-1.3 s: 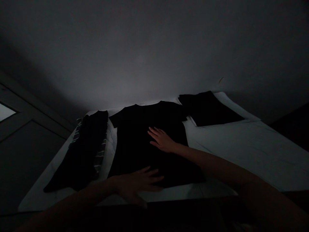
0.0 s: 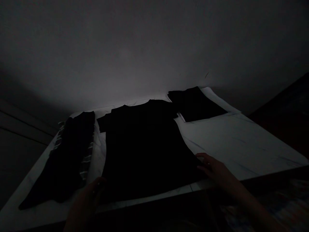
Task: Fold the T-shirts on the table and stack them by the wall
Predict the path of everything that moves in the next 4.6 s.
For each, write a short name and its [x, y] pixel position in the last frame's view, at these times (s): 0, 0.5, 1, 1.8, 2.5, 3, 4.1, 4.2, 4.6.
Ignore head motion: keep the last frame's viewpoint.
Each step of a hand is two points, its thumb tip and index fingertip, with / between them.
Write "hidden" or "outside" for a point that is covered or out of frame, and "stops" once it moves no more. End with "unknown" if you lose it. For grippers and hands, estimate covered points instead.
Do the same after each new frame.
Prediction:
black T-shirt: [143, 148] [145, 146] [145, 146] [145, 146] [143, 141] [141, 141] [143, 137] stops
left hand: [100, 188]/[104, 183] [139, 156]/[135, 143] [125, 145]/[119, 136] [117, 119]/[113, 115] [105, 117]/[102, 118] [100, 118]/[97, 120] [116, 117]/[118, 113] [116, 117]/[118, 113] [144, 110]/[144, 105]
right hand: [200, 165]/[195, 157] [160, 155]/[160, 141] [152, 137]/[153, 128] [152, 112]/[155, 107] [126, 113]/[124, 110] [114, 116]/[117, 112] [117, 113]/[116, 110] [120, 110]/[119, 108] [171, 103]/[178, 101]

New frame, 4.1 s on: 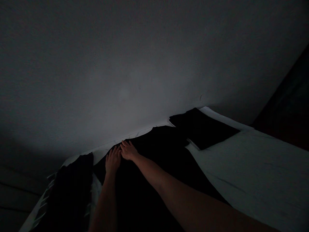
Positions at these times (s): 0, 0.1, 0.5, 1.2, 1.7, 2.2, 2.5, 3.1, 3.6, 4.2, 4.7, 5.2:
black T-shirt: [154, 177] [154, 177] [154, 179] [151, 177] [161, 190] [161, 190] [161, 190] [161, 190] [161, 190] [157, 201] [176, 190] [178, 192]
left hand: [119, 156]/[122, 149] [120, 156]/[122, 149] [150, 142]/[149, 136] [186, 139]/[179, 132] [153, 143]/[149, 137] [148, 163]/[143, 153] outside/[118, 212] outside [122, 182]/[117, 173] [113, 230]/[111, 230] outside/[148, 223] outside
right hand: [120, 152]/[119, 147] [124, 148]/[122, 145] [178, 129]/[184, 126] [187, 123]/[185, 124] [158, 136]/[158, 132] [155, 160]/[154, 150] [193, 191]/[193, 169] [223, 227]/[204, 196] [119, 166]/[116, 165] [103, 163]/[99, 165] [140, 137]/[138, 138] [140, 139]/[141, 142]

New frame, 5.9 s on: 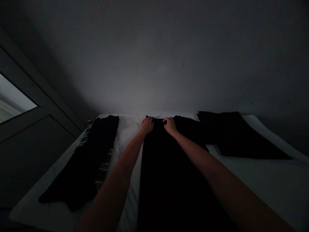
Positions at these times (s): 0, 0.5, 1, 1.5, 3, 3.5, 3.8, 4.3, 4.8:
black T-shirt: [174, 164] [179, 168] [179, 168] [181, 172] [171, 162] [173, 161] [172, 166] [168, 173] [167, 167]
left hand: [153, 123]/[153, 118] [155, 124]/[155, 119] [157, 169]/[162, 155] outside/[155, 225] [194, 130]/[194, 132] unknown
right hand: [167, 124]/[163, 122] [146, 162]/[146, 147] [153, 223]/[147, 198] [167, 227]/[157, 223] [213, 130]/[220, 128] [202, 127]/[202, 123] [202, 155]/[206, 150] [184, 160]/[180, 155] [181, 138]/[180, 139]

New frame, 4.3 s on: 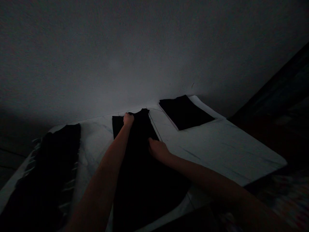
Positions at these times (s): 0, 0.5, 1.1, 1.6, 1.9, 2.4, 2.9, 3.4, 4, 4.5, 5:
black T-shirt: [142, 162] [141, 158] [138, 149] [139, 148] [139, 148] [139, 151] [140, 157] [141, 160] [141, 159] [140, 157] [141, 155]
left hand: [132, 116]/[130, 115] [129, 118]/[128, 118] [126, 122]/[125, 120] [125, 123]/[126, 120] [124, 124]/[125, 121] [127, 124]/[130, 123] [126, 122]/[129, 120] [139, 127]/[141, 121] [155, 150]/[161, 146] [156, 173]/[163, 167] [163, 189]/[164, 187]
right hand: [152, 146]/[149, 143] [147, 128]/[147, 130] [143, 109]/[140, 108] [141, 112]/[138, 111] [142, 112]/[142, 112] [138, 116]/[137, 114] [139, 129]/[135, 126] [142, 125]/[141, 119] [167, 164]/[169, 155] [174, 205]/[164, 199] [182, 199]/[174, 192]

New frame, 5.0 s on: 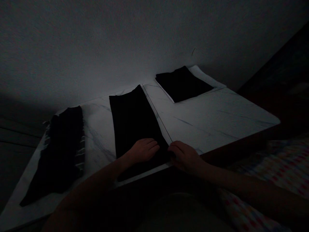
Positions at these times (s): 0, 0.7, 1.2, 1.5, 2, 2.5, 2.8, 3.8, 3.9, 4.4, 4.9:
black T-shirt: [137, 126] [137, 128] [137, 129] [137, 129] [137, 129] [137, 129] [137, 134] [133, 113] stops
left hand: [156, 149]/[157, 148] [156, 159]/[158, 157] [128, 116]/[127, 106] [129, 115]/[127, 107] [138, 187]/[148, 170] [126, 183]/[136, 171] [125, 188]/[135, 182] [112, 102]/[111, 99] [112, 102]/[110, 100] [111, 101]/[109, 98] [122, 102]/[120, 97]
right hand: [171, 155]/[165, 151] [164, 138]/[160, 134] [139, 111]/[137, 104] [137, 113]/[136, 105] [159, 171]/[144, 156] [170, 166]/[153, 153] [177, 162]/[160, 161] [136, 92]/[139, 91] [137, 92]/[140, 91] [138, 89]/[140, 90] [131, 99]/[131, 93]

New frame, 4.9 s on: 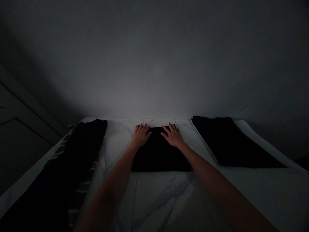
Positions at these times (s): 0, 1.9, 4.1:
black T-shirt: [159, 150] [229, 142] [206, 128]
dark navy shirt: [63, 172] [63, 172] [54, 185]
left hand: [150, 133]/[150, 126] [213, 134]/[203, 123] [90, 140]/[89, 136]
right hand: [161, 133]/[162, 126] [234, 130]/[236, 131] unknown

